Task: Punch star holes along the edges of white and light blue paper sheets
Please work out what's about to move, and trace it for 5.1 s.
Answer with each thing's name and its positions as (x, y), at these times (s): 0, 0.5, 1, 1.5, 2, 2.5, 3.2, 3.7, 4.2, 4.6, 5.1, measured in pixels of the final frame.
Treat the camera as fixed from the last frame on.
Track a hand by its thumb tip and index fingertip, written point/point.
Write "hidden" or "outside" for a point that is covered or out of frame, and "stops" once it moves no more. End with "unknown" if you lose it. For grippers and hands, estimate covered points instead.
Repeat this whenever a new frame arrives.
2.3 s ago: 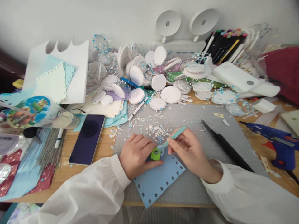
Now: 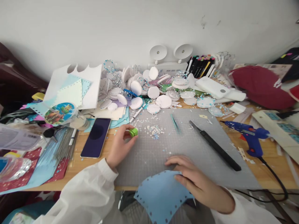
light blue paper sheet with star holes: (164, 195) (161, 168) (160, 182) (158, 182) (160, 184) (161, 177) (163, 181) (156, 175) (154, 174) (154, 173) (152, 169)
small green hole punch: (134, 133) (142, 127) stops
left hand: (137, 136)/(134, 130) (139, 134)/(143, 131) (146, 155)/(150, 156) (146, 161)/(150, 159) (151, 167)/(153, 157) (160, 178)/(159, 158) (156, 180)/(152, 157) (155, 176)/(151, 151) (160, 179)/(156, 151) (160, 171)/(152, 148) (159, 171)/(154, 145)
right hand: (176, 175)/(171, 177) (177, 158)/(170, 154) (165, 158)/(161, 152) (165, 161)/(156, 157) (167, 164)/(157, 158) (168, 174)/(159, 159) (178, 173)/(171, 154) (175, 149)/(168, 144) (165, 163)/(159, 155) (169, 164)/(164, 159) (179, 177)/(171, 172)

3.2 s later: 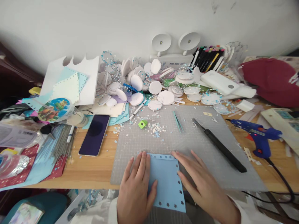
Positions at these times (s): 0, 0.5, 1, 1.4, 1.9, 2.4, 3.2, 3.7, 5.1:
light blue paper sheet with star holes: (163, 181) (156, 175) (154, 174) (154, 172) (152, 169) (155, 174) (152, 177) stops
black utility knife: (221, 146) (221, 146) (221, 146) (221, 146) (221, 146) (217, 141) (189, 188) (189, 189) (190, 179)
left hand: (156, 180)/(152, 157) (155, 176)/(151, 150) (160, 179)/(156, 150) (160, 171)/(152, 147) (160, 171)/(155, 144) (150, 167)/(155, 154) (147, 164)/(157, 156) stops
right hand: (179, 173)/(172, 153) (176, 148)/(169, 144) (165, 163)/(160, 154) (170, 163)/(165, 159) (180, 177)/(172, 172) (210, 140)/(213, 135) (196, 197)/(179, 179) (196, 199)/(179, 178) (194, 187)/(180, 170)

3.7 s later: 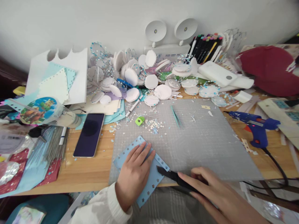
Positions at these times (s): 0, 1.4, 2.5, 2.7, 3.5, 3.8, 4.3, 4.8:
black utility knife: (189, 185) (190, 175) (182, 165) (183, 164) (175, 157) (178, 155) (177, 142) (208, 136)
narrow light blue paper strip: hidden hidden hidden hidden hidden hidden (165, 171) (157, 179)
left hand: (146, 162)/(156, 153) (147, 163)/(155, 153) (146, 162)/(152, 146) (146, 164)/(153, 148) (148, 167)/(153, 147) (148, 167)/(152, 147) (147, 170)/(157, 154) (148, 167)/(152, 161)
right hand: (196, 194)/(179, 175) (193, 182)/(179, 166) (184, 171)/(168, 158) (185, 173)/(170, 159) (175, 162)/(162, 149) (179, 160)/(164, 148) (180, 148)/(162, 138) (205, 138)/(202, 128)

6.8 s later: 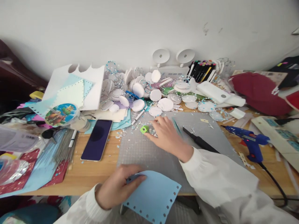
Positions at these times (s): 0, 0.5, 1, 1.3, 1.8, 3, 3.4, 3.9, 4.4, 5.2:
light blue paper sheet with star holes: (153, 195) (160, 178) (157, 164) (157, 164) (155, 164) (156, 164) (156, 164) (157, 166) (157, 168) (156, 165)
small green hole punch: (144, 130) (164, 131) (166, 132) (164, 131) (168, 133) (161, 140) (158, 142) (159, 143) (159, 146) (158, 143)
left hand: (145, 176)/(146, 181) (156, 157)/(154, 162) (155, 144)/(150, 152) (157, 145)/(150, 153) (156, 145)/(147, 152) (155, 144)/(147, 150) (155, 145)/(147, 151) (155, 147)/(146, 152) (160, 164)/(151, 148) (155, 149)/(148, 151)
right hand: (149, 133)/(151, 128) (158, 134)/(166, 129) (165, 134)/(164, 128) (165, 132)/(162, 127) (165, 135)/(164, 131) (158, 146)/(157, 137) (156, 149)/(153, 139) (155, 149)/(154, 142) (155, 151)/(154, 146) (154, 149)/(154, 143)

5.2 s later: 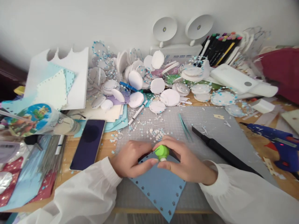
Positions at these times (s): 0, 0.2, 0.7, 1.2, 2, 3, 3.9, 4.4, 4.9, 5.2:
light blue paper sheet with star holes: (160, 184) (162, 180) (163, 178) (160, 177) (166, 186) (161, 192) (160, 173) stops
small green hole punch: (162, 152) (164, 147) (168, 143) (175, 134) (173, 145) (180, 137) (169, 141) (167, 142) (165, 146) (165, 148)
left hand: (158, 161)/(149, 162) (154, 154)/(148, 161) (153, 154)/(143, 160) (151, 151)/(140, 161) (156, 154)/(148, 163) (156, 157)/(145, 166) (154, 146)/(144, 156) (155, 147)/(149, 157) (155, 147)/(151, 157) (155, 148)/(152, 157)
right hand: (157, 163)/(156, 153) (160, 160)/(157, 148) (167, 149)/(162, 141) (181, 127)/(162, 135) (169, 151)/(171, 143) (169, 138)/(171, 136) (165, 149)/(165, 137) (162, 151)/(163, 138) (161, 157)/(161, 143) (161, 159)/(161, 145)

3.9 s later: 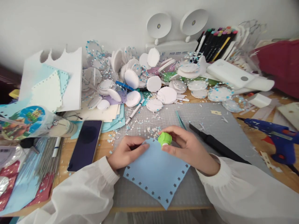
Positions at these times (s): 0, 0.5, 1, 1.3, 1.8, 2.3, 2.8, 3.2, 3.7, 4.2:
light blue paper sheet with star holes: (156, 172) (156, 172) (155, 172) (155, 173) (154, 176) (150, 189) (155, 177) (151, 177) (150, 179) (154, 179)
small green hole punch: (165, 139) (163, 140) (161, 145) (161, 146) (162, 149) (156, 159) (160, 150) (160, 150) (166, 137) (166, 133)
left hand: (151, 145)/(141, 155) (151, 145)/(146, 156) (151, 146)/(148, 156) (151, 146)/(149, 155) (150, 150)/(151, 156) (160, 174)/(145, 163) (152, 155)/(145, 158) (149, 154)/(139, 163) (150, 155)/(133, 161) (150, 151)/(149, 149)
right hand: (161, 147)/(161, 135) (158, 149)/(159, 136) (158, 156)/(157, 142) (157, 157)/(157, 143) (158, 157)/(156, 149) (155, 164)/(154, 160) (153, 159)/(154, 149) (156, 162)/(154, 149) (164, 138)/(161, 142) (168, 134)/(158, 130)

